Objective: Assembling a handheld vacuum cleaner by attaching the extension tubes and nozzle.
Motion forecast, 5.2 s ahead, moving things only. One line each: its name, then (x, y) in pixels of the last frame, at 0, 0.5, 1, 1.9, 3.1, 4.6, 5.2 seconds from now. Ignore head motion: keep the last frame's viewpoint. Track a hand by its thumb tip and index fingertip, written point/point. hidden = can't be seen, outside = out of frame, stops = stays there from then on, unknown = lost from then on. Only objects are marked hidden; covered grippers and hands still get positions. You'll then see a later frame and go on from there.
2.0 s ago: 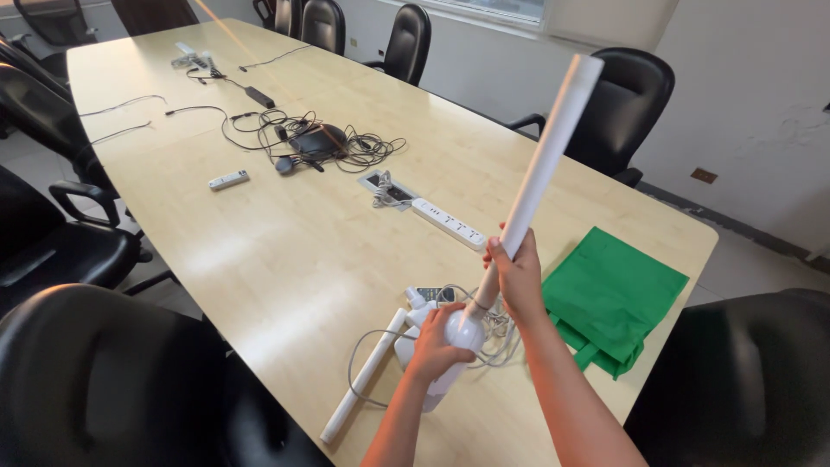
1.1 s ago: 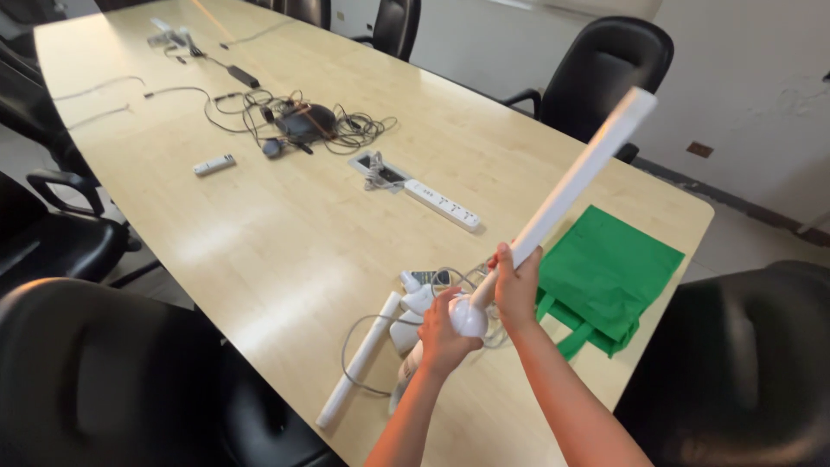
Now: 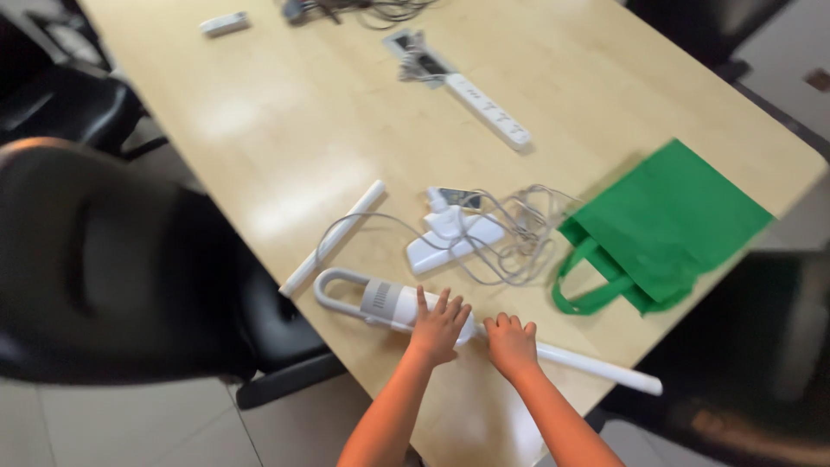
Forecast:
white stick vacuum cleaner: (409, 309) (440, 307) (445, 320) (413, 293) (420, 311) (442, 306) (430, 289)
white extension tube: (333, 237) (350, 224) (328, 230) outside outside outside outside
left hand: (454, 339)/(464, 301) (319, 280)/(316, 269) (335, 300)/(330, 294) (567, 402)/(576, 384) (584, 446)/(600, 438) (562, 420)/(572, 434) (537, 386)/(522, 397)
right hand: (494, 341)/(489, 329) (405, 306)/(406, 298) (367, 280)/(372, 279) (614, 457)/(637, 448) outside outside (583, 442)/(586, 399)

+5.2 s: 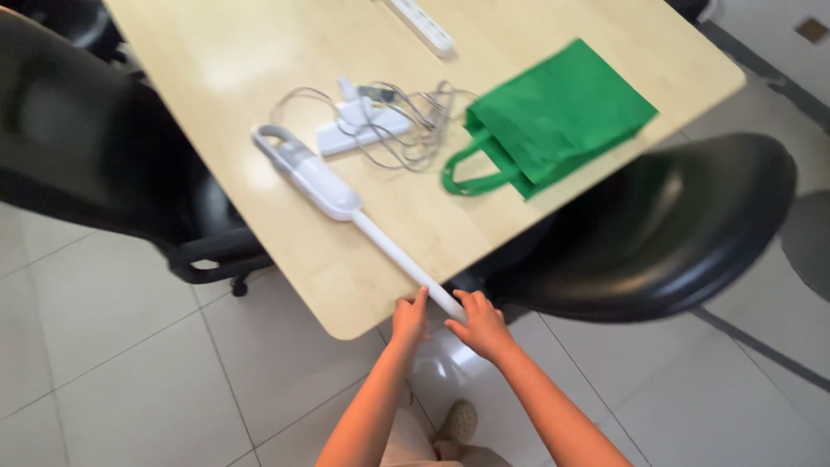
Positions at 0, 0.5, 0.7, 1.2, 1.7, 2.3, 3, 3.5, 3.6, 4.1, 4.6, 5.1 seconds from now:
white stick vacuum cleaner: (322, 184) (314, 189) (314, 189) (314, 189) (314, 189) (314, 189) (314, 189) (314, 189) (314, 189) (333, 212) (314, 186) (320, 178)
white extension tube: (486, 337) hidden hidden hidden hidden hidden (512, 383) (512, 383) (512, 383) (516, 388) (524, 381) (520, 374)
white floor nozzle: (362, 125) (362, 125) (362, 125) (370, 150) (373, 100) (383, 118) (463, 312) (558, 462) outside outside outside outside
grey power cord with plug: (421, 123) (421, 123) (421, 123) (421, 123) (441, 142) (419, 140) stops
left hand: (425, 287)/(416, 301) (358, 177)/(356, 179) (343, 134)/(338, 131) (373, 124)/(363, 115) (367, 77)/(359, 70) (335, 91)/(344, 75) (411, 268)/(424, 259) (546, 437)/(542, 412) (563, 459)/(558, 437) (577, 466)/(590, 437) outside/(592, 442) (583, 464)/(580, 430)
right hand: (447, 328)/(457, 293) (360, 209)/(362, 195) (344, 169)/(348, 155) (371, 160)/(375, 140) (380, 152)/(410, 145) (386, 142)/(405, 139) (460, 332)/(487, 311) (514, 451)/(582, 442) (531, 451)/(583, 437) outside outside outside/(619, 466)

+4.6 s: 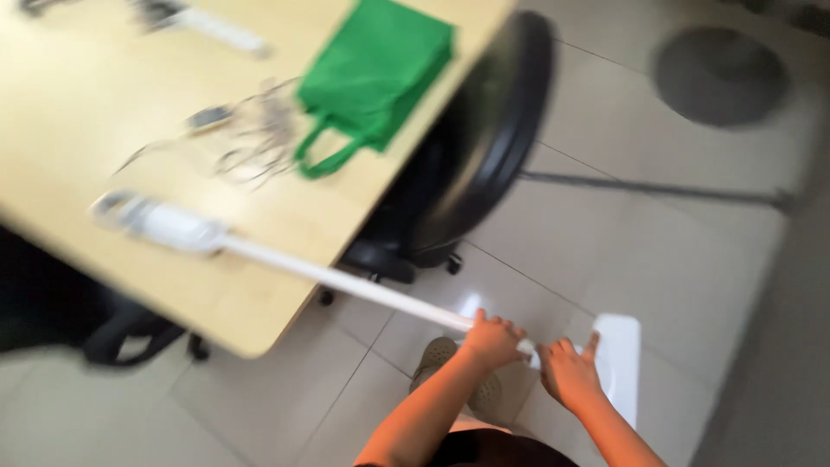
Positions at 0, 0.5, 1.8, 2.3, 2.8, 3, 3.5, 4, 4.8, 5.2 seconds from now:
white stick vacuum cleaner: (175, 227) (175, 216) (189, 214) (191, 220) (184, 240) (179, 244) (174, 242) (158, 232) (161, 209) (173, 227)
white extension tube: (428, 311) (422, 307) (434, 308) (433, 306) (431, 311) (425, 313) (410, 309) (411, 313) (325, 284) (303, 279)
white floor nozzle: (610, 366) (602, 360) (611, 360) (611, 355) (623, 359) (620, 361) (608, 358) (571, 362) hidden hidden
left hand: (525, 359)/(516, 336) (513, 358)/(502, 331) (510, 345)/(511, 329) (490, 338)/(494, 328) (500, 342)/(501, 337) (499, 339)/(501, 333) (459, 326)/(466, 304) (400, 317)/(392, 289) (267, 263)/(263, 246) (220, 245)/(211, 244)
right hand: (550, 368)/(544, 349) (539, 364)/(539, 344) (542, 361)/(544, 343) (540, 354)/(542, 336) (547, 354)/(542, 345) (542, 356)/(538, 342) (506, 342)/(504, 329) (457, 333)/(453, 316) (368, 289)/(367, 278) (266, 268)/(247, 255)

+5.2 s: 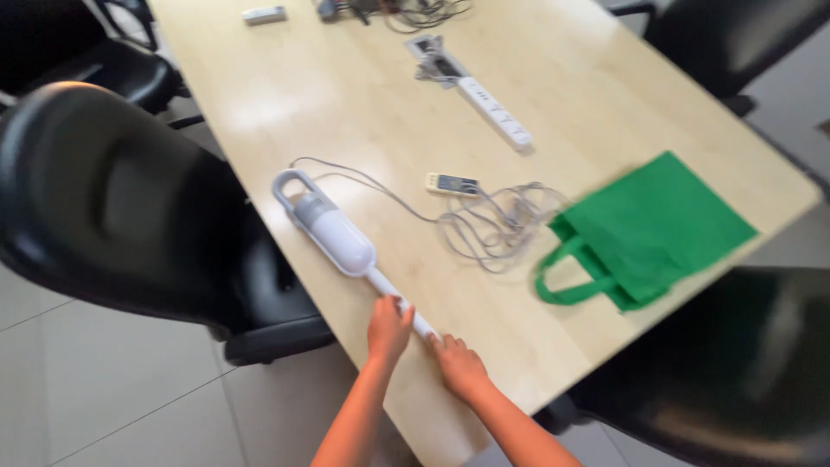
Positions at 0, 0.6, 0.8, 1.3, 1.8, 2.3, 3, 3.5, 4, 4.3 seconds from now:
white stick vacuum cleaner: (337, 240) (355, 270) (369, 276) (398, 266) (459, 343) (489, 339) (482, 277) (494, 290) (495, 339) (479, 337)
white extension tube: (508, 413) (494, 402) (489, 398) (493, 441) hidden hidden hidden hidden hidden hidden
grey power cord with plug: (499, 224) (499, 224) (499, 224) (499, 224) (499, 224) (491, 224) (507, 245) (505, 262) (501, 281) (519, 292)
left hand: (410, 309)/(397, 300) (309, 220)/(290, 234) (312, 223)/(315, 235) (360, 217)/(367, 236) (456, 292)/(458, 300) (451, 228)/(454, 233) (498, 237)/(485, 230) (502, 246)/(494, 245) (503, 258)/(504, 261) (495, 300)/(498, 296)
right hand: (448, 361)/(432, 335) (401, 320)/(400, 292) (410, 324)/(407, 303) (393, 275)/(433, 244) (470, 272)/(484, 254) (482, 256)/(502, 261) (480, 220)/(498, 222) (494, 229)/(507, 233) (501, 265)/(517, 276) (488, 272)/(498, 276)

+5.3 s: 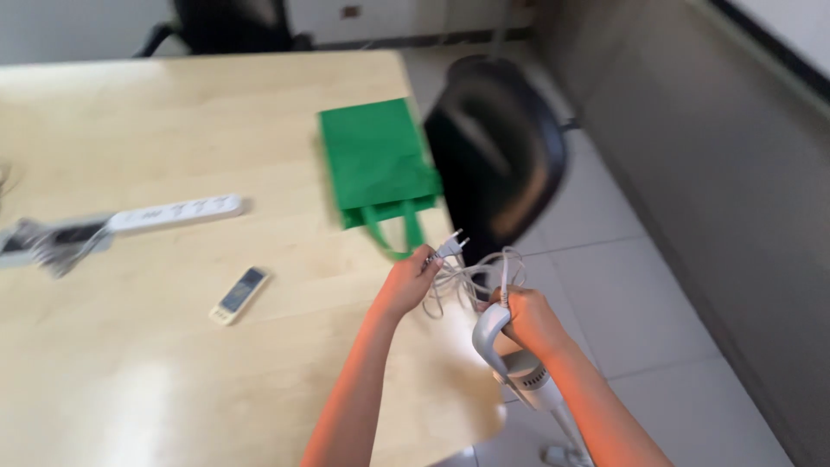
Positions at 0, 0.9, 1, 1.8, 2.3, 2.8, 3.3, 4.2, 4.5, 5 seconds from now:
white stick vacuum cleaner: (525, 374) outside outside hidden hidden hidden hidden hidden hidden hidden
white extension tube: (571, 435) outside outside outside hidden hidden hidden hidden hidden hidden
white floor nozzle: (563, 455) outside outside outside hidden hidden hidden hidden hidden hidden
grey power cord with plug: (460, 275) outside outside hidden hidden hidden hidden hidden hidden hidden
left hand: (443, 265)/(436, 263) outside outside unknown
right hand: (489, 319)/(489, 308) outside outside unknown

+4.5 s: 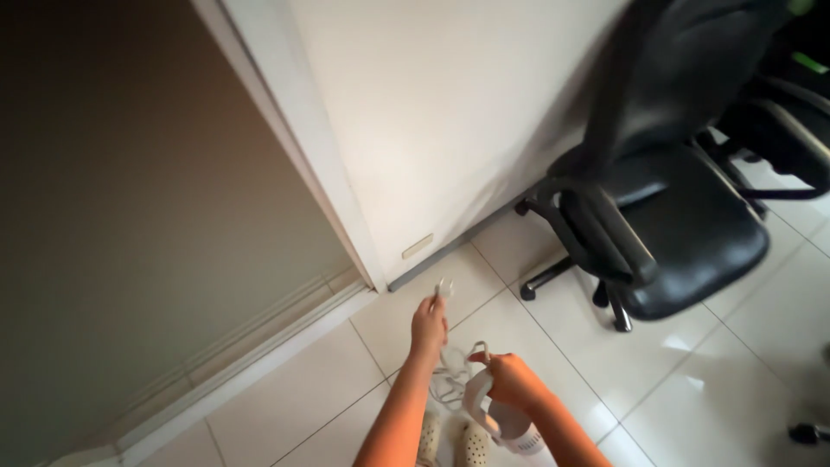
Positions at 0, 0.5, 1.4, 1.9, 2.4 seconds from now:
white stick vacuum cleaner: (516, 428) (451, 327) (440, 322) (448, 329) (494, 377)
grey power cord with plug: (447, 357) (423, 327) (425, 325) (410, 331) (410, 331)
left hand: (442, 294)/(449, 301) (406, 271)/(404, 268) (396, 240)/(397, 243) (412, 277)/(421, 297) (474, 305)/(490, 323)
right hand: (488, 386)/(468, 359) (420, 286)/(417, 279) (412, 281)/(411, 277) (423, 306)/(422, 297) (489, 345)/(483, 323)

